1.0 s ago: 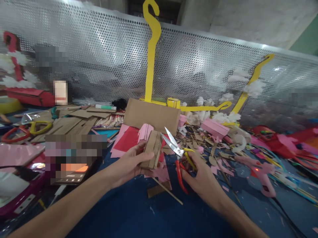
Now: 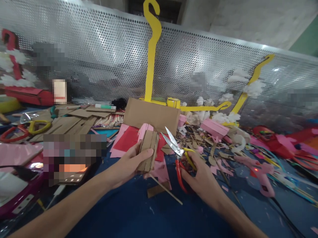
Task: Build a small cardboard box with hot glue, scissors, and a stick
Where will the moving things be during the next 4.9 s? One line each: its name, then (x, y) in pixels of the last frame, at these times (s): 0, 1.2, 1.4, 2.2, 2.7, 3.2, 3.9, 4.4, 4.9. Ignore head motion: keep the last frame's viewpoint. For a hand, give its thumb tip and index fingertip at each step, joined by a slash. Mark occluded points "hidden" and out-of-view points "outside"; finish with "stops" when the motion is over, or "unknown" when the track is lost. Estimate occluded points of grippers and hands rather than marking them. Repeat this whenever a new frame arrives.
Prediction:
small brown cardboard box: (148, 151) (145, 153) (144, 151) (146, 152) (148, 151) (147, 149) (147, 147) (139, 136) (141, 137)
scissors with red and yellow handles: (179, 153) (179, 154) (179, 154) (179, 154) (179, 154) (178, 154) (178, 154) (172, 162) (174, 161)
left hand: (154, 150)/(156, 146) (148, 154)/(151, 150) (149, 149)/(150, 148) (147, 155)/(153, 144) (148, 162)/(153, 138) (152, 153)/(152, 140) (146, 158)/(151, 138) (146, 145)/(144, 138) (148, 147)/(148, 134)
right hand: (182, 165)/(182, 160) (182, 165)/(182, 160) (181, 166)/(181, 160) (181, 165)/(181, 160) (182, 166)/(181, 159) (181, 166)/(181, 160) (181, 165)/(181, 160) (178, 176)/(177, 166) (179, 173)/(183, 174)

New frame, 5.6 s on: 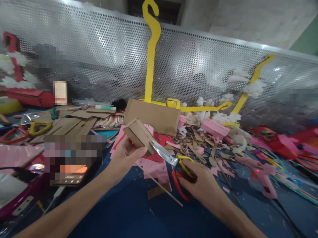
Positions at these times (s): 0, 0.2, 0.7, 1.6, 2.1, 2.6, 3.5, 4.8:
right hand: (179, 175)/(182, 173) (179, 173)/(183, 177) (181, 171)/(182, 174) (179, 175)/(180, 165) (180, 174)/(179, 170) (180, 173)/(180, 175) (176, 177)/(180, 161) (181, 172)/(185, 175)

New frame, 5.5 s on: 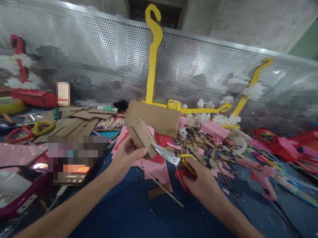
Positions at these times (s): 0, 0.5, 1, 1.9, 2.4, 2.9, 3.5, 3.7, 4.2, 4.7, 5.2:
small brown cardboard box: (143, 138) (146, 139) (149, 140) (149, 139) (149, 140) (148, 151) (149, 151) (151, 157) (150, 161) stops
scissors with red and yellow handles: (176, 162) (177, 161) (176, 162) (177, 161) (178, 160) (181, 159) (179, 164) (178, 165) (176, 170) (176, 171) (176, 173)
left hand: (148, 149)/(145, 138) (146, 145)/(147, 129) (147, 145)/(148, 131) (149, 144)/(150, 133) (149, 143)/(149, 134) (153, 150)/(153, 142) (155, 161)/(157, 146) (157, 169)/(159, 149) (157, 176)/(160, 162) (155, 176)/(161, 158) (158, 178)/(160, 163)
right hand: (182, 172)/(180, 165) (182, 173)/(181, 164) (183, 173)/(180, 164) (184, 172)/(182, 169) (184, 171)/(184, 170) (178, 175)/(184, 161) (183, 173)/(184, 162) (184, 174)/(183, 162) (180, 180)/(182, 170) (182, 181)/(181, 172) (184, 181)/(186, 179)

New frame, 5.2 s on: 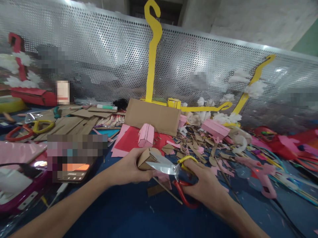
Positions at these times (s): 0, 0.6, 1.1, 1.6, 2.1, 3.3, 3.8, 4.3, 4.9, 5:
small brown cardboard box: (149, 159) (149, 155) (148, 159) (148, 160) (148, 157) (150, 154) (152, 155) (151, 154) (150, 151) (148, 154)
scissors with red and yellow handles: (176, 171) (185, 159) (177, 169) (177, 169) (180, 166) (180, 165) (178, 167) (178, 166) (181, 162) (183, 160)
left hand: (157, 175)/(160, 160) (160, 172)/(159, 155) (155, 172)/(154, 151) (155, 173)/(157, 155) (157, 168)/(156, 149) (157, 165)/(157, 144) (158, 167)/(159, 149) (159, 165)/(158, 147) (158, 158)/(155, 141) (154, 148)/(155, 142)
right hand: (184, 178)/(185, 177) (180, 171)/(187, 164) (178, 177)/(183, 170) (180, 175)/(183, 172) (185, 172)/(189, 173) (184, 172)/(184, 162) (178, 174)/(188, 174) (181, 174)/(186, 172) (180, 170)/(188, 170) (180, 169)/(188, 166)

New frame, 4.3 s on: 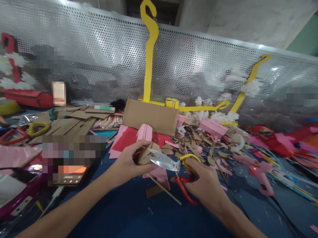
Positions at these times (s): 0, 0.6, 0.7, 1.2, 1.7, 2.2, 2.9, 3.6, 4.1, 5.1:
small brown cardboard box: (149, 155) (148, 152) (145, 155) (145, 158) (147, 154) (146, 149) (147, 162) (147, 163) (146, 160) (146, 163)
scissors with red and yellow handles: (176, 167) (180, 162) (181, 160) (182, 157) (182, 158) (180, 160) (172, 170) (172, 168) (174, 166) (171, 169)
left hand: (157, 166)/(156, 148) (156, 159)/(153, 142) (152, 149)/(153, 143) (152, 150)/(152, 145) (154, 156)/(154, 147) (157, 159)/(153, 145) (154, 170)/(154, 154) (150, 170)/(154, 154) (150, 168)/(152, 150) (154, 167)/(155, 157)
right hand: (180, 174)/(184, 172) (178, 170)/(186, 170) (179, 169)/(186, 166) (178, 167)/(186, 164) (177, 168)/(186, 165) (177, 171)/(183, 165) (175, 182)/(179, 175) (173, 181)/(183, 179) (177, 175)/(183, 176) (177, 183)/(181, 178)

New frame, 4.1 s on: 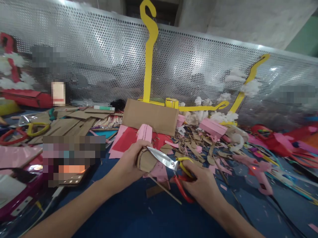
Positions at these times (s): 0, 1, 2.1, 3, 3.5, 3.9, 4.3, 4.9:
scissors with red and yellow handles: (174, 166) (171, 169) (167, 161) (168, 162) (169, 161) (176, 149) (172, 155) (168, 164)
left hand: (150, 168)/(151, 150) (154, 167)/(155, 157) (150, 160)/(153, 153) (152, 164)/(154, 154) (151, 162)/(154, 153) (152, 160)/(150, 148) (154, 164)/(155, 146) (156, 173)/(156, 158)
right hand: (177, 175)/(182, 176) (176, 182)/(180, 178) (174, 171)/(177, 168) (175, 172)/(181, 171) (178, 171)/(186, 172) (175, 164)/(180, 157) (176, 167)/(178, 160) (175, 173)/(178, 171)

